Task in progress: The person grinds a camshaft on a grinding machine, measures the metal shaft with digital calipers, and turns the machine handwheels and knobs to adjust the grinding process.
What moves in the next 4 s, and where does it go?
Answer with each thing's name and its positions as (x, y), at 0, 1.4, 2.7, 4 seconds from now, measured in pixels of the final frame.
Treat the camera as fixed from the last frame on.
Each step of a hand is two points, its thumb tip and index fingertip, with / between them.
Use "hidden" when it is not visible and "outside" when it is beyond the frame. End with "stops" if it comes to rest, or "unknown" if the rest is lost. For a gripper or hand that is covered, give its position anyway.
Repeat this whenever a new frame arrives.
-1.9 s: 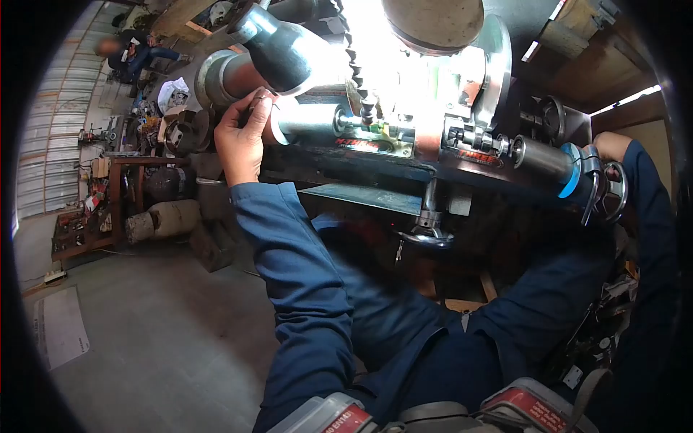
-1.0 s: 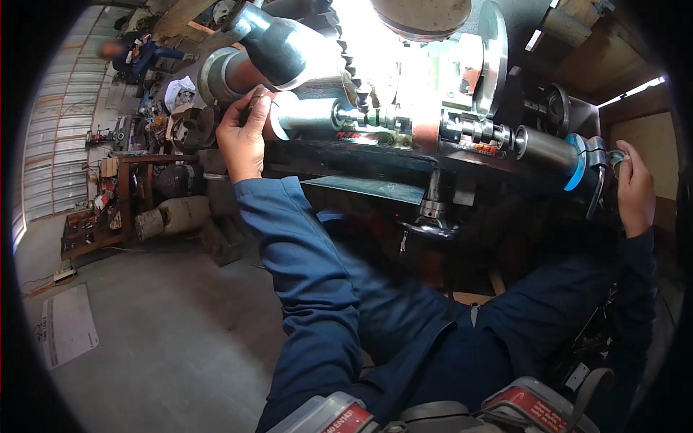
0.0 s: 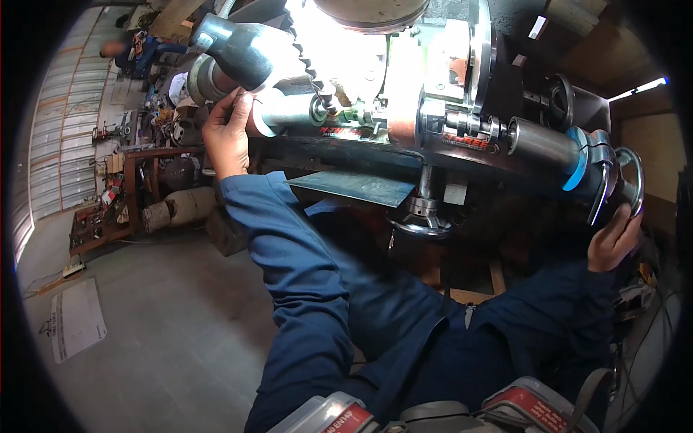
right hand: (620, 212)/(635, 199) (616, 132)/(628, 160) (618, 214)/(639, 199) (636, 164)/(630, 141)

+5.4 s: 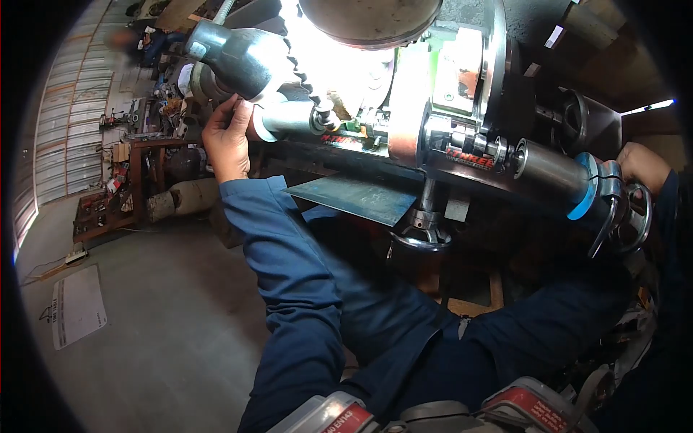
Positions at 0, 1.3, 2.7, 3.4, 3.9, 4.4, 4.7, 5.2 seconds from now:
right hand: (626, 191)/(625, 183) (625, 166)/(625, 168) (644, 215)/(650, 189) (641, 227)/(654, 205) (616, 243)/(626, 226) (610, 222)/(625, 206) (609, 187)/(631, 188) (623, 165)/(634, 188)

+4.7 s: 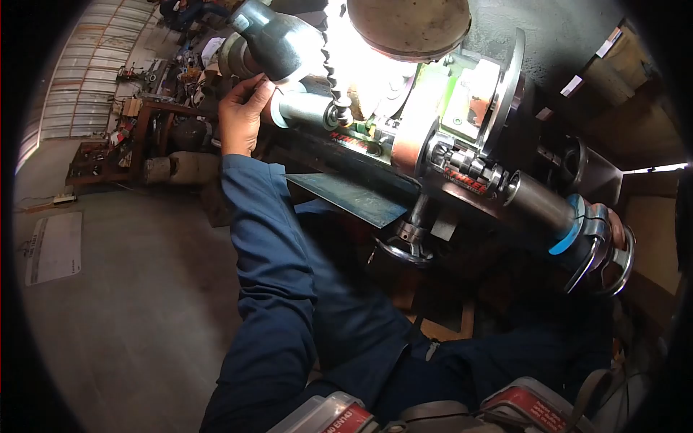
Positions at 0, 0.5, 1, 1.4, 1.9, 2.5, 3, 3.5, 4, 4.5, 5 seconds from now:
right hand: (595, 230)/(616, 233) (611, 209)/(619, 232) (617, 208)/(617, 232) (614, 212)/(617, 228) (602, 227)/(612, 236) (588, 250)/(599, 247) (583, 275)/(591, 269) (586, 293)/(589, 287) (597, 299)/(596, 296) (606, 286)/(603, 285) (612, 272)/(601, 274)

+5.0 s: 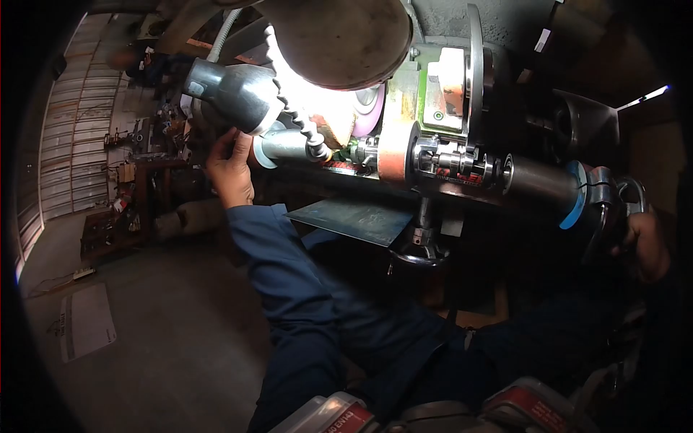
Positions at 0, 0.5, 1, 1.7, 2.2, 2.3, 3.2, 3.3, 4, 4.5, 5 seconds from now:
chrome spoked handwheel: (630, 211) (629, 213) (635, 215) (623, 223) (620, 219) (619, 220) (622, 224) (621, 226) (622, 229) (623, 232) (618, 240)
steel camshaft with red pulley: (398, 153) (398, 153) (398, 153) (398, 153) (407, 178) (408, 178) (406, 179) (406, 179) (404, 182) (400, 187) (400, 187)
left hand: (244, 134)/(237, 127) (255, 124)/(254, 120) (252, 142)/(254, 139) (350, 206)/(316, 169) (367, 230)/(343, 179) (370, 228)/(345, 177) (377, 227)/(345, 172) (377, 227)/(345, 172) (378, 229)/(341, 174) (249, 147)/(250, 130) (238, 137)/(244, 125)
right hand: (627, 225)/(617, 230) (632, 210)/(622, 223) (617, 237)/(618, 224) (637, 206)/(637, 191) (627, 186)/(626, 190) (630, 189)/(629, 189) (617, 250)/(623, 242) (610, 255)/(618, 245) (623, 250)/(627, 237) (612, 267)/(618, 264) (573, 390)/(579, 386)

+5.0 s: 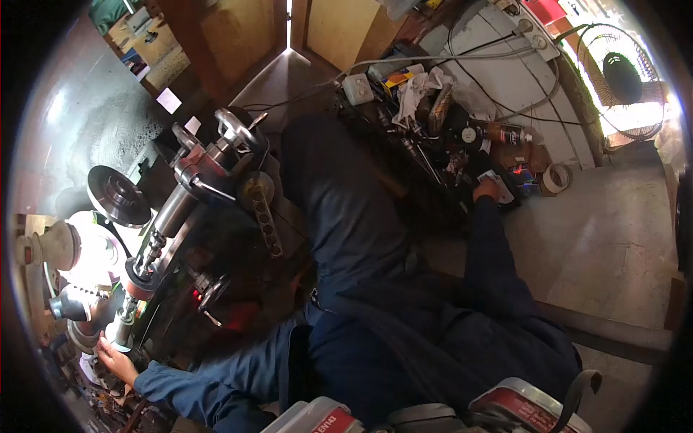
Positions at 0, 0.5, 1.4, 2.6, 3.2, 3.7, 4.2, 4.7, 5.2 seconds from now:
green digital calipers: hidden hidden (252, 153) (248, 71) (284, 98) (171, 241) (146, 320) stops
left hand: (101, 340)/(100, 333) (101, 340)/(100, 333) (102, 340)/(101, 338) (101, 341)/(101, 342) (102, 342)/(101, 344) (105, 346)/(103, 351) stops
right hand: (480, 187)/(480, 179) (482, 196)/(488, 190) (285, 158)/(283, 119) (239, 110)/(265, 99) (265, 126)/(290, 111) (190, 263)/(171, 233) (160, 348)/(168, 330) (154, 335)/(160, 335) (156, 333)/(165, 343)

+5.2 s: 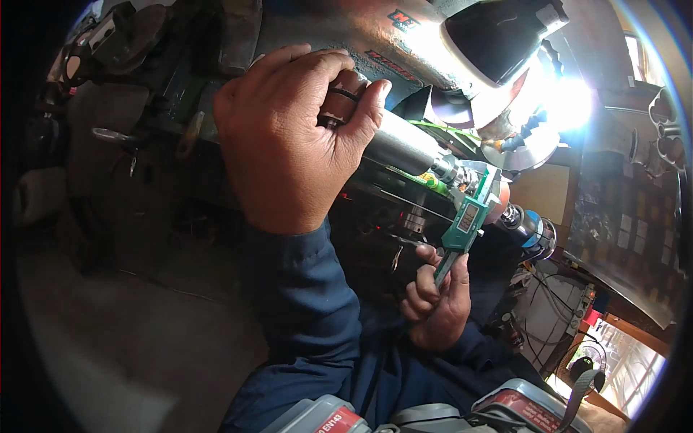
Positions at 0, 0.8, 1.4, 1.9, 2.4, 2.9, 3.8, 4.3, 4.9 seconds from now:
steel camshaft with red pulley: (480, 192) (480, 192) (480, 192) (480, 192) (480, 192) (480, 192) (480, 192) (476, 187) (462, 177)
green digital calipers: (468, 220) (467, 218) (469, 218) (469, 218) (568, 301) (549, 372) hidden hidden hidden
left hand: (377, 83)/(352, 61) (376, 88)/(352, 63) (375, 87)/(353, 65) (375, 87)/(355, 63) (380, 85)/(360, 61) (345, 56)/(312, 35) (375, 61)/(349, 61) (390, 59)/(350, 54) (392, 59)/(348, 55)
right hand: (470, 254)/(420, 251) (472, 251)/(426, 272) (474, 251)/(431, 275) (474, 250)/(430, 274) (558, 315)/(530, 308) (548, 373)/(544, 361) (529, 298)/(530, 295) (478, 208)/(494, 192) (466, 197)/(474, 198)

